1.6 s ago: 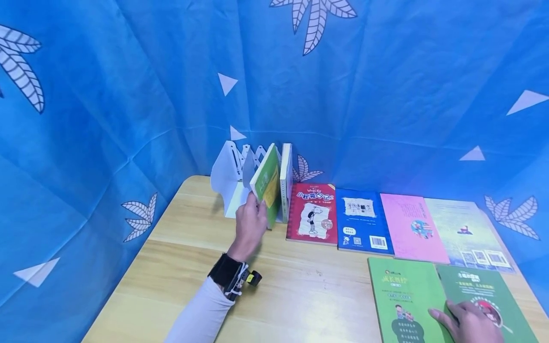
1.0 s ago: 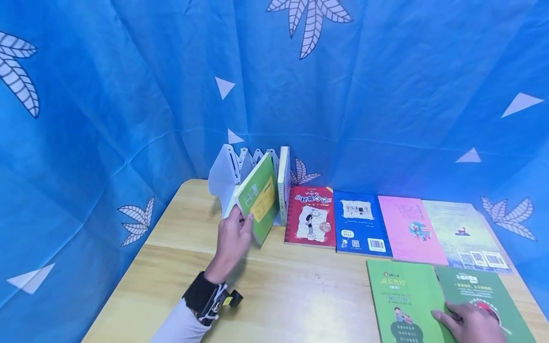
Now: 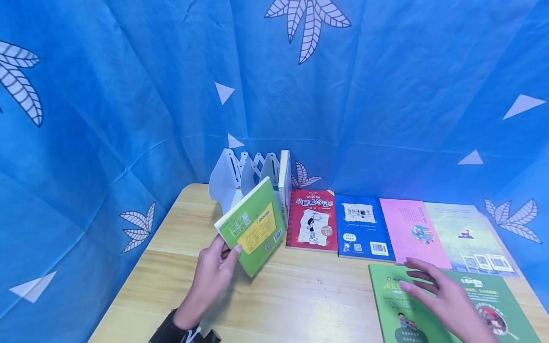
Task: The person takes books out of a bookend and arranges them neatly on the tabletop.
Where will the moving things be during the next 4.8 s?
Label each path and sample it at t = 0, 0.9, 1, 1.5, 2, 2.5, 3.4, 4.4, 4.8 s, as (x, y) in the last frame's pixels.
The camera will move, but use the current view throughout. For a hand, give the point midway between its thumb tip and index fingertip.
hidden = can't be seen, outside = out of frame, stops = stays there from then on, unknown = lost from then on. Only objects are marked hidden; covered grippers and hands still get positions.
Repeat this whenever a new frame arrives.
green book with yellow text panel: (255, 228) (293, 255) (296, 258) (314, 274) (317, 279) (316, 283) (316, 292) (333, 299) (338, 303)
left hand: (234, 240) (267, 263) (270, 266) (285, 277) (289, 280) (290, 276) (273, 248) (272, 241) (271, 241)
right hand: (397, 270) (348, 257) (345, 259) (334, 268) (335, 271) (335, 273) (334, 286) (351, 299) (356, 302)

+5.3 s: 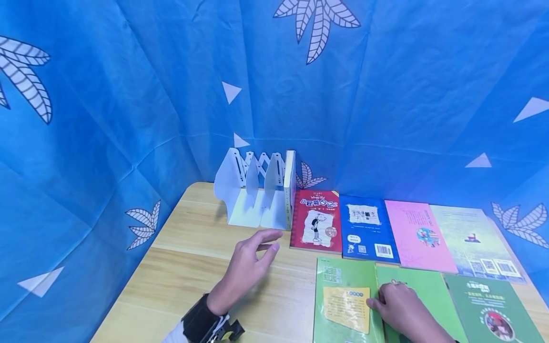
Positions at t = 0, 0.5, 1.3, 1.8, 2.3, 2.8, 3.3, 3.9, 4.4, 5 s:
pale book with sky illustration: (290, 189) (290, 189) (290, 189) (291, 187) (287, 191) (283, 194) (276, 207) (270, 220) (275, 235) (283, 257)
left hand: (274, 240) (274, 223) (278, 191) (282, 191) (279, 199) (272, 204) (260, 210) (250, 221) (251, 232) (257, 247)
right hand: (366, 307) (367, 306) (370, 307) (370, 307) (370, 308) (368, 308) (363, 294) (346, 266) (334, 259) (314, 259)

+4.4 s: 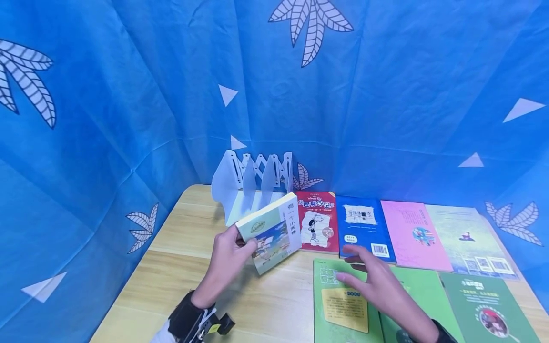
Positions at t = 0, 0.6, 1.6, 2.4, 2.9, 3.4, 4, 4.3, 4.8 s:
pale book with sky illustration: (272, 235) (280, 257) (283, 279) (278, 284) (277, 293) (280, 296) (283, 302) stops
left hand: (248, 233) (255, 247) (258, 267) (244, 247) (229, 234) stops
right hand: (331, 259) (311, 258) (296, 269) (291, 275) (290, 284) (293, 290) (299, 296) (298, 294) (304, 296)

